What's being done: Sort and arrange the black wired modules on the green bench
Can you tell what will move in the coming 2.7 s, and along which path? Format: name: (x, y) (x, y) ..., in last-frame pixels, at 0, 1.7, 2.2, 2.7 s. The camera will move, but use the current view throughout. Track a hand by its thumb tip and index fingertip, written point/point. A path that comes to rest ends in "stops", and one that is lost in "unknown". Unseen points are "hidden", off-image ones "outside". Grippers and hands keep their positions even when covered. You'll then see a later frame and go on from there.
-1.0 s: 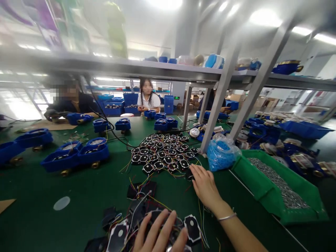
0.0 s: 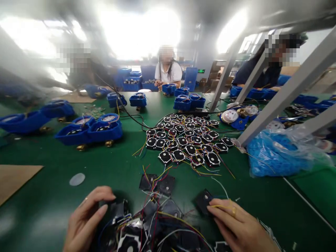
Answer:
black square wired module: (205, 203) hidden (211, 213) (211, 213)
right hand: (219, 217)/(205, 208) outside unknown

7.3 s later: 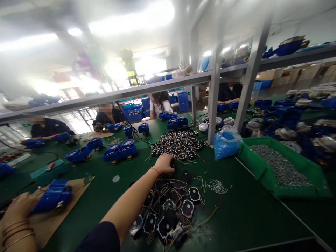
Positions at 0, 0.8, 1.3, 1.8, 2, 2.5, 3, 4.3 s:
black square wired module: hidden hidden hidden (187, 206) (224, 208) (220, 214) stops

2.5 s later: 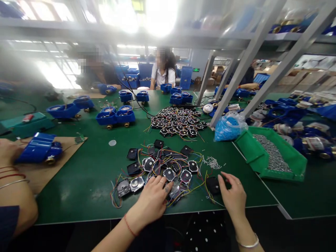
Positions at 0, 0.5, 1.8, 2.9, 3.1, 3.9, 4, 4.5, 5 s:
black wired module with grey face: (123, 188) (123, 188) (123, 188) (123, 188) (123, 183) (114, 183) stops
black square wired module: hidden hidden hidden hidden (151, 185) (143, 182) (140, 183) hidden hidden
left hand: (161, 200)/(174, 184) (158, 207)/(161, 194) (132, 193)/(137, 178) (103, 203)/(106, 187) (110, 197)/(112, 182) (137, 204)/(142, 193) (136, 205)/(141, 195) (148, 168)/(149, 160) (142, 164)/(142, 153)
right hand: (222, 179)/(223, 176) (188, 200)/(177, 190) (146, 172)/(145, 160) (138, 203)/(138, 184) (151, 192)/(143, 183) (147, 186)/(146, 174) (145, 187)/(146, 177) (172, 163)/(172, 160) (157, 148)/(158, 147)

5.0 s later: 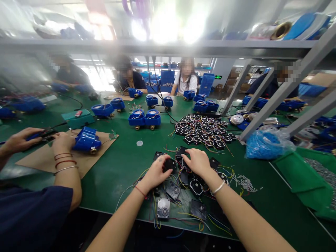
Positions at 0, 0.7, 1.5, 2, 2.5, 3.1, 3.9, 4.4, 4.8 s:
black square wired module: (169, 166) (174, 171) hidden hidden hidden hidden hidden hidden hidden
black square wired module: hidden hidden hidden hidden hidden hidden (226, 179) (246, 178) (231, 180)
left hand: (170, 169)/(171, 158) (171, 174)/(173, 170) (184, 164)/(187, 162) (188, 172)/(190, 166) (187, 185)/(187, 182) (186, 185)/(186, 187) (209, 183)/(210, 175) (214, 189)/(219, 187) (219, 199)/(226, 196)
right hand: (184, 156)/(186, 154) (210, 159)/(207, 159) (192, 175)/(192, 173) (201, 178)/(197, 175) (198, 188)/(190, 185) (198, 195)/(197, 183) (226, 189)/(221, 181) (245, 173)/(241, 166) (230, 185)/(228, 174)

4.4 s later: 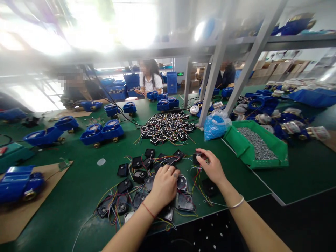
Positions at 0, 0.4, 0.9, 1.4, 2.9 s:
black square wired module: (198, 160) (190, 166) (190, 166) (190, 168) (188, 164)
left hand: (176, 180)/(181, 176) (182, 187)/(188, 182) (181, 191)/(183, 184) (179, 193)/(187, 187) (131, 208)/(128, 188)
right hand: (197, 156)/(195, 151) (191, 171)/(188, 161) (191, 172)/(189, 163) (186, 165)/(184, 160) (185, 196)/(191, 175)

